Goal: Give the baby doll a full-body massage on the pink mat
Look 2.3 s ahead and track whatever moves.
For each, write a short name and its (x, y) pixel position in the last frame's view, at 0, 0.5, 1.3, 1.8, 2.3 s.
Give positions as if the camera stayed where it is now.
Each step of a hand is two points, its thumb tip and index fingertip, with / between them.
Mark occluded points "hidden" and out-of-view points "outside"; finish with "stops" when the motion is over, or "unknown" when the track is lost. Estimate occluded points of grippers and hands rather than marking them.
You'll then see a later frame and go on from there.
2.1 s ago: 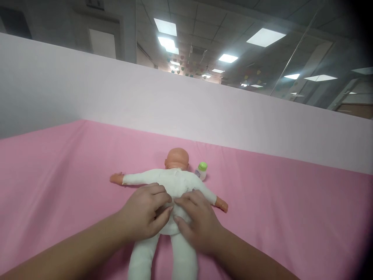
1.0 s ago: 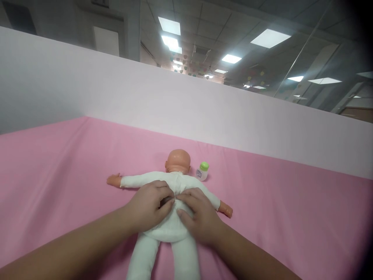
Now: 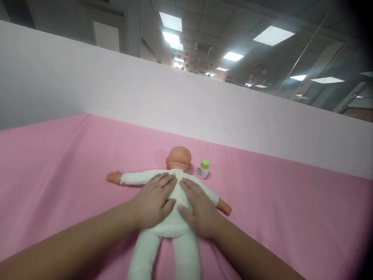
left hand: (173, 200)/(179, 181) (172, 201)/(178, 184) (164, 181)/(148, 195) (163, 181)/(148, 194) (167, 175)/(159, 182)
right hand: (181, 208)/(182, 181) (179, 208)/(181, 182) (185, 201)/(184, 182) (185, 200)/(179, 189) (184, 197)/(180, 184)

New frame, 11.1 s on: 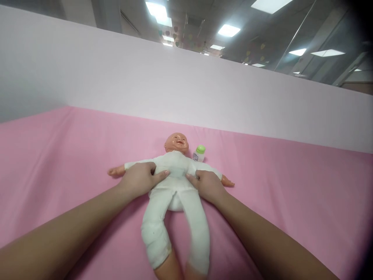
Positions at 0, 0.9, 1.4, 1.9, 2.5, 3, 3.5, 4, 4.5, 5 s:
baby doll in white outfit: (175, 180) (173, 177) (170, 184) stops
left hand: (168, 172)/(154, 179) (172, 211)/(168, 171) (167, 178)/(158, 179) (174, 135)/(169, 132) (170, 139)/(167, 134) (167, 139)/(166, 133) (168, 136)/(167, 134) stops
right hand: (188, 175)/(197, 185) (174, 198)/(180, 171) (183, 184)/(183, 166) (176, 132)/(175, 131) (172, 137)/(178, 136) (175, 140)/(178, 135) unknown

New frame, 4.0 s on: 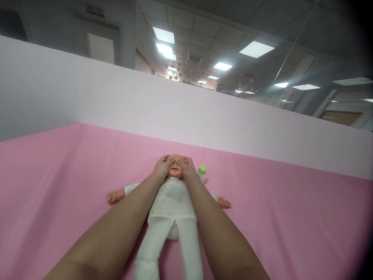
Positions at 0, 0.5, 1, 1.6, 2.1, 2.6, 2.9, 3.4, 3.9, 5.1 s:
left hand: (176, 159)/(173, 157) (173, 157)/(171, 156) (174, 158)/(172, 157) (176, 160)/(171, 157) (174, 159)/(174, 157) (175, 158)/(174, 158) (174, 160)/(174, 158) (175, 159)/(174, 158) (168, 163)/(170, 161) (171, 167)/(170, 162)
right hand: (177, 160)/(182, 157) (180, 161)/(182, 156) (180, 158)/(182, 157) (177, 160)/(182, 157) (181, 160)/(182, 158) (179, 158)/(181, 157) (182, 161)/(181, 157) (181, 158)/(181, 159) (187, 166)/(184, 163) (183, 168)/(184, 161)

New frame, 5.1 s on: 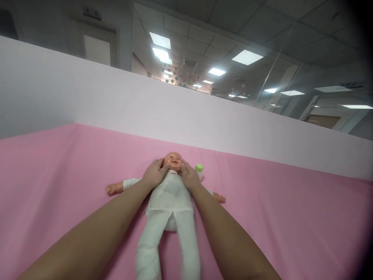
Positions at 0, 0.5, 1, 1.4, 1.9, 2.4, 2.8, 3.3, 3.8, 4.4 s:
right hand: (180, 165)/(181, 159) (177, 167)/(181, 159) (175, 169)/(181, 161) (179, 166)/(180, 161) (173, 170)/(181, 163) (181, 165)/(181, 163) (175, 169)/(181, 162) (174, 169)/(181, 164) (181, 164)/(180, 165) (181, 165)/(180, 165)

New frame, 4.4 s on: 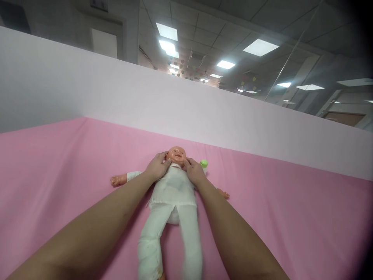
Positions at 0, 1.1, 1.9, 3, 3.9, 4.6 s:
right hand: (184, 159)/(183, 159) (202, 166)/(201, 155) (199, 158)/(199, 153) (159, 172)/(163, 150) (154, 182)/(160, 153) (159, 176)/(166, 151)

